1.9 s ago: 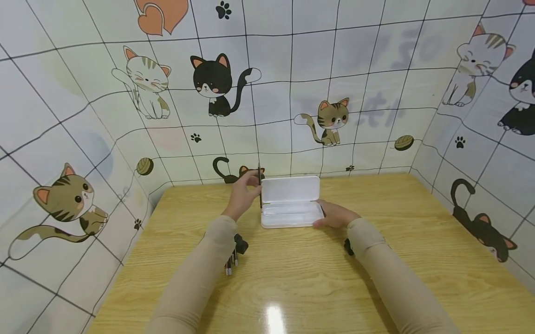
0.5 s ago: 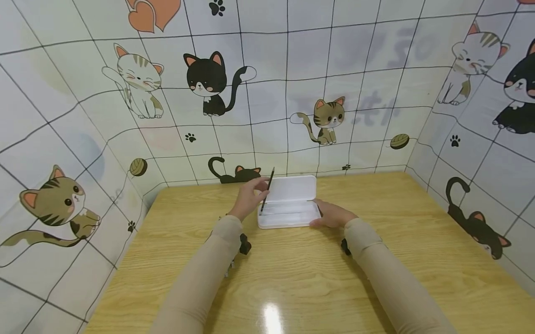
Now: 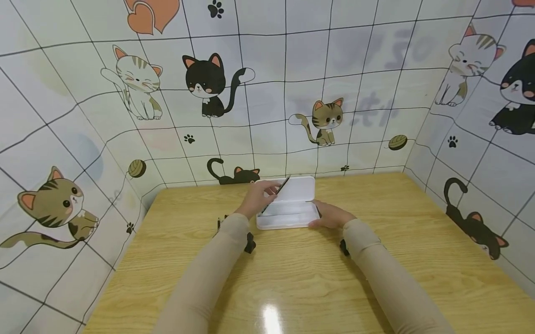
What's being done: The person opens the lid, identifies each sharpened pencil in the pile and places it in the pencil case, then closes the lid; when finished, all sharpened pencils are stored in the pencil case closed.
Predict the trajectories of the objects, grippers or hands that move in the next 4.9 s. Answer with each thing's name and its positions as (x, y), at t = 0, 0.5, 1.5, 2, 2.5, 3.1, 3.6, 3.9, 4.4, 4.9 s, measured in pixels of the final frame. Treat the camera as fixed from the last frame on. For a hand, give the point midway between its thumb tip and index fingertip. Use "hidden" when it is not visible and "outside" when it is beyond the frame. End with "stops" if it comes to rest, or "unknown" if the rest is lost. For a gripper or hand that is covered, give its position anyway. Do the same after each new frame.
black sharpened pencil: (275, 194) (286, 201) (288, 210) stops
left hand: (283, 191) (291, 201) (294, 209) (285, 207) (265, 206) (239, 204) (214, 204) (217, 221) (220, 233) (219, 234)

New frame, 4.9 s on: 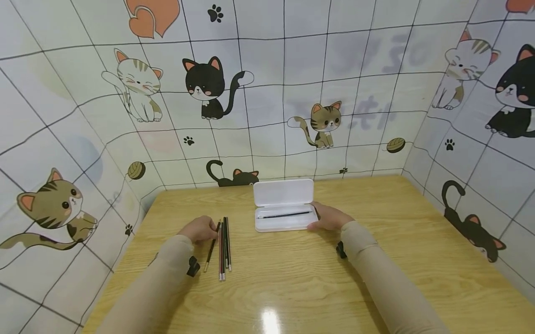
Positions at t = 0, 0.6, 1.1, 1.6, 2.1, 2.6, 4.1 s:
dark sharpened pencil: (212, 245) (201, 244) (200, 245) (198, 242) (199, 237) (199, 228) (219, 207)
left hand: (217, 236) (210, 236) (208, 239) (207, 231) (207, 228) (208, 222) (226, 198)

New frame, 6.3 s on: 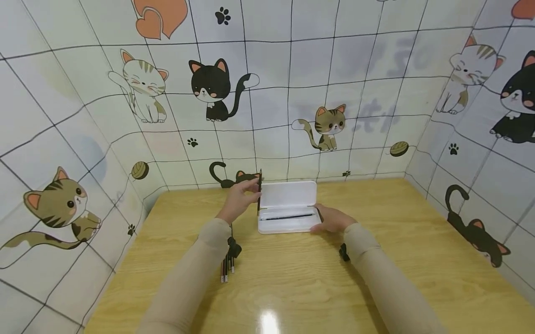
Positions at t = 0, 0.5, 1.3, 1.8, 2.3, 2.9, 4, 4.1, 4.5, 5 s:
dark sharpened pencil: (259, 191) (265, 196) (272, 200) (280, 202) (285, 208) (284, 213) stops
red sharpened pencil: (222, 271) (222, 271) (222, 271) (222, 271) (222, 271) (222, 271) (222, 271) (222, 271) (222, 271) (220, 257)
left hand: (264, 187) (272, 189) (280, 196) (288, 200) (290, 208) (284, 207) (233, 205) (229, 207) (222, 219) (223, 238)

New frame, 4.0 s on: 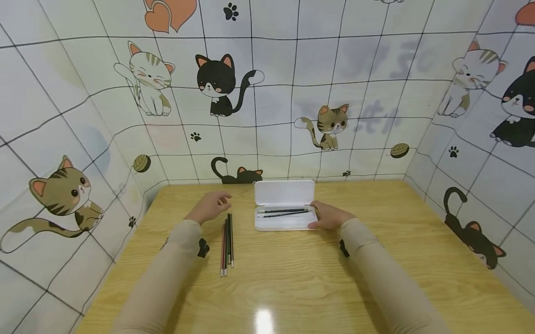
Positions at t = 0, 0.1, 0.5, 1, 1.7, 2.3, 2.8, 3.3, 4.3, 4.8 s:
red sharpened pencil: (222, 248) (222, 248) (222, 248) (225, 249) (221, 251) (214, 247) (207, 242) (199, 236) (199, 224) (203, 213)
left hand: (235, 201) (230, 202) (223, 215) (224, 232) (223, 235) (215, 234) (213, 238) (210, 225) (209, 205) (209, 198)

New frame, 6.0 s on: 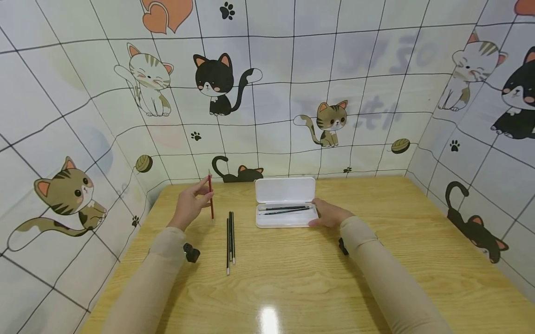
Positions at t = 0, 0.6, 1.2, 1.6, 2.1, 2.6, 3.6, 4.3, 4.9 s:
red sharpened pencil: (211, 196) (219, 192) (233, 188) (242, 187) (255, 187) (265, 190) (273, 192) (283, 198) (287, 206)
left hand: (214, 184) (222, 180) (236, 178) (245, 176) (259, 177) (270, 182) (280, 189) (286, 201) (283, 204)

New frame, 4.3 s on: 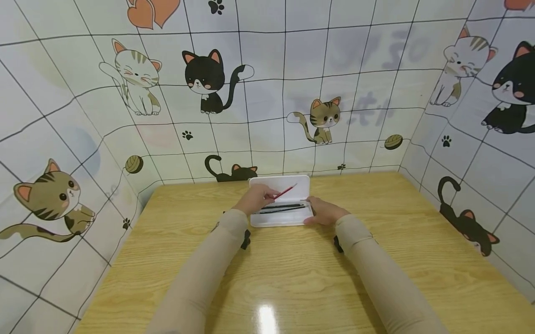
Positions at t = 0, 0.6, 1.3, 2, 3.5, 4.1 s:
red sharpened pencil: (277, 197) (281, 205) stops
left hand: (281, 199) (277, 203) (252, 179) (255, 185) (258, 194) (258, 202)
right hand: (309, 209) (308, 210) (308, 209) (311, 182) (311, 196) (309, 201)

